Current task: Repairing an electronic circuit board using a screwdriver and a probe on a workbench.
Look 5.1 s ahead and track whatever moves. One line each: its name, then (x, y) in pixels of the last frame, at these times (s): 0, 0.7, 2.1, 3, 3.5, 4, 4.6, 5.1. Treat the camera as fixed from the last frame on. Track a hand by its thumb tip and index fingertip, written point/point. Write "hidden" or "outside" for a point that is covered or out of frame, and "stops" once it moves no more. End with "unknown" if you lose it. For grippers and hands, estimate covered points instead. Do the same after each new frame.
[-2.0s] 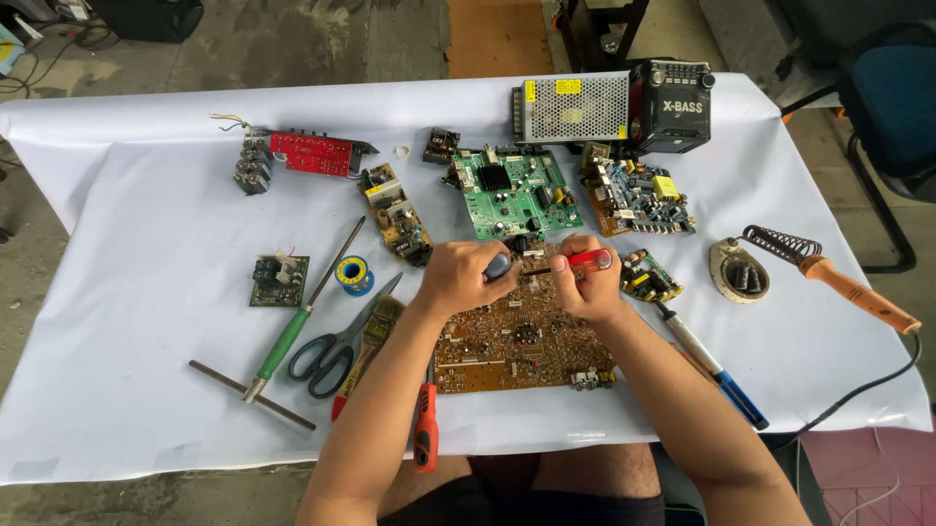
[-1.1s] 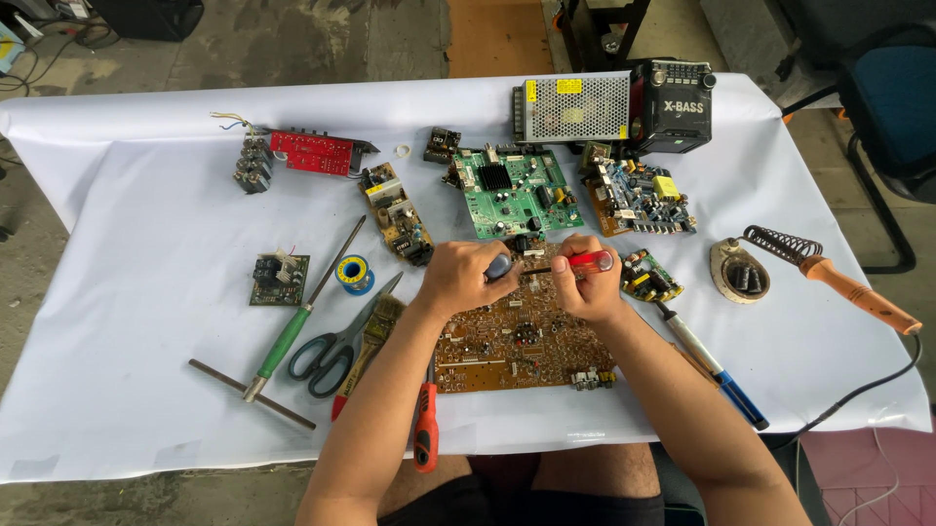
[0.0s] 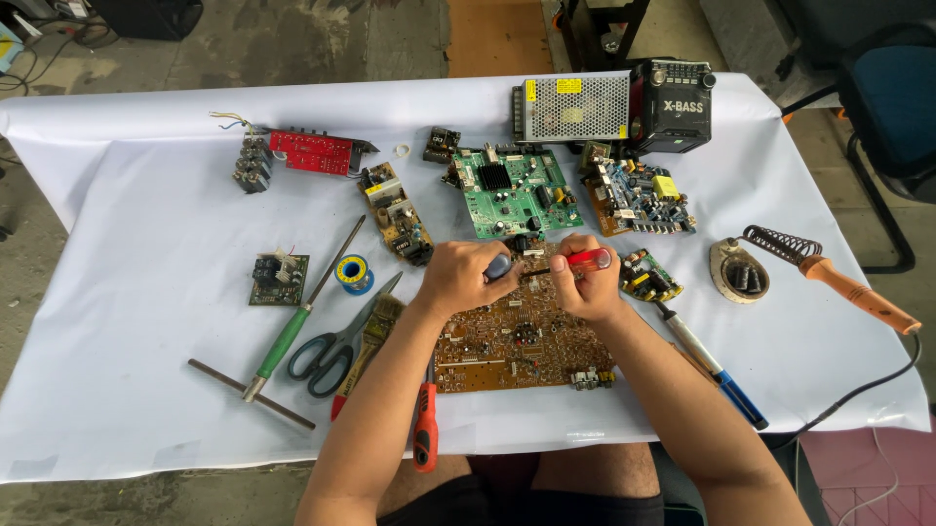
red-handled screwdriver: (579, 263) (580, 262) (596, 246) stops
right hand: (559, 252)/(560, 257) (558, 252)/(559, 257) (582, 233)/(578, 247) stops

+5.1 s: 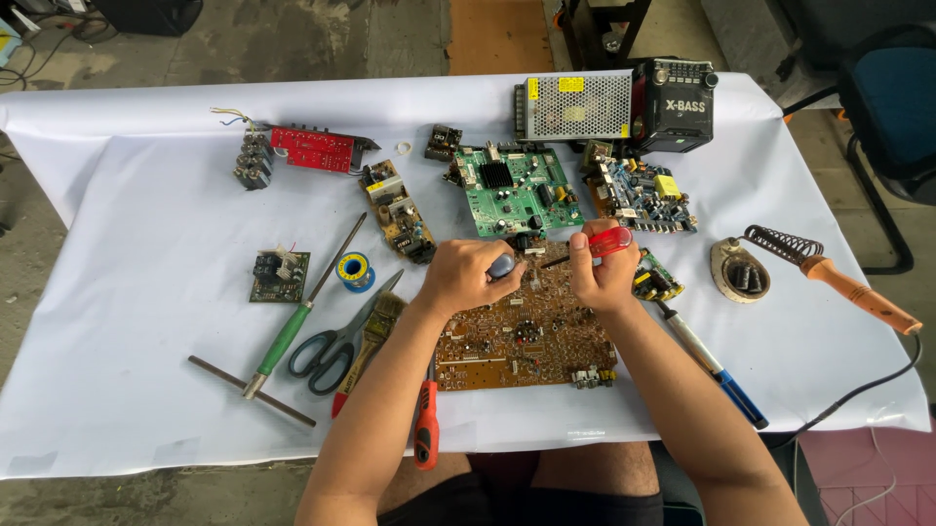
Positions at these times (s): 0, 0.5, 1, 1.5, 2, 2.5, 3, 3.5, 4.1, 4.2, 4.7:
red-handled screwdriver: (598, 245) (598, 245) (597, 244) (598, 245) (597, 246) (598, 245) (601, 245) (589, 274) (585, 278) (580, 278) (576, 290)
left hand: (526, 267)/(507, 267) (528, 267)/(511, 265) (529, 267)/(512, 265) (528, 267)/(511, 264) (528, 267)/(509, 265) (527, 268)/(509, 266) (522, 266)/(502, 269) (526, 273)/(501, 277) (535, 281)/(506, 281) (536, 287)/(509, 285) (541, 291)/(514, 282)
right hand: (583, 234)/(579, 242) (583, 233)/(579, 241) (582, 232)/(578, 239) (583, 233)/(577, 241) (581, 235)/(578, 241) (584, 232)/(579, 241) (586, 233)/(581, 247) (564, 263)/(571, 274) (561, 269)/(566, 277) (558, 268)/(563, 275) (550, 285)/(558, 289)

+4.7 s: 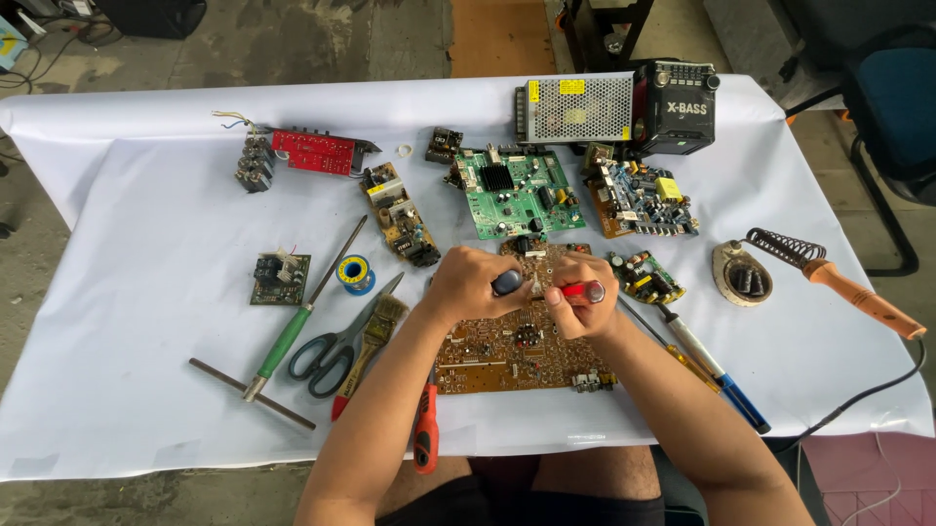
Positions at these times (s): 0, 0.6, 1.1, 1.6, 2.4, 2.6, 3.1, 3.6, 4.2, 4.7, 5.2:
blue-grey-handled probe tool: (506, 283) (498, 290) (480, 283) (489, 284) (486, 278) (485, 276) (488, 277) (495, 281) stops
left hand: (541, 294)/(514, 284) (523, 304)/(512, 287) (493, 301)/(494, 281) (510, 298)/(501, 285) (514, 287)/(491, 283) (516, 282)/(491, 282) (519, 285)/(497, 283) (531, 291)/(502, 287) (532, 294)/(506, 288) stops
right hand: (550, 287)/(558, 292) (551, 275)/(556, 280) (561, 276)/(563, 281) (562, 271)/(564, 275) (559, 280)/(562, 284) (558, 278)/(562, 278) (555, 280)/(560, 283) (545, 280)/(558, 283) (543, 277)/(557, 284) (548, 281)/(560, 288) (548, 284)/(562, 293)

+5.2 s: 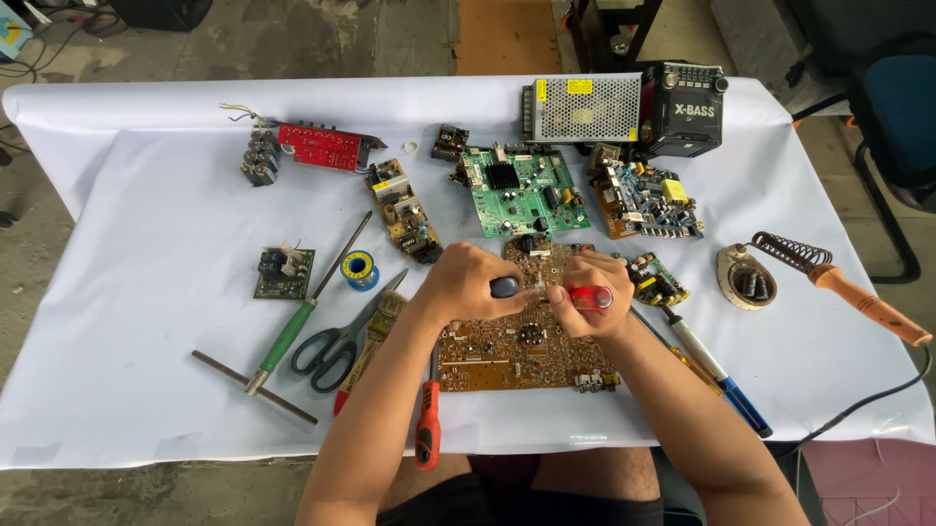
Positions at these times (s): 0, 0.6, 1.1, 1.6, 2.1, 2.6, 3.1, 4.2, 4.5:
red-handled screwdriver: (582, 297) (584, 288) (586, 281) (590, 285) (592, 282) (603, 277) (607, 271) (597, 278) (601, 279)
blue-grey-handled probe tool: (503, 288) (504, 284) (505, 282) (502, 281) (500, 285) (492, 279) stops
left hand: (538, 300)/(511, 293) (537, 294)/(512, 288) (536, 290)/(513, 285) (535, 290)/(513, 286) (534, 291)/(508, 290) (523, 283)/(499, 287) (519, 279)/(483, 290) (522, 276)/(493, 282) (521, 272)/(493, 278)
right hand: (554, 285)/(568, 294) (556, 276)/(568, 286) (562, 268)/(571, 276) (563, 273)/(572, 282) (566, 270)/(573, 280) (574, 260)/(580, 274) (583, 253)/(589, 273) (569, 262)/(580, 277) (575, 260)/(583, 275)

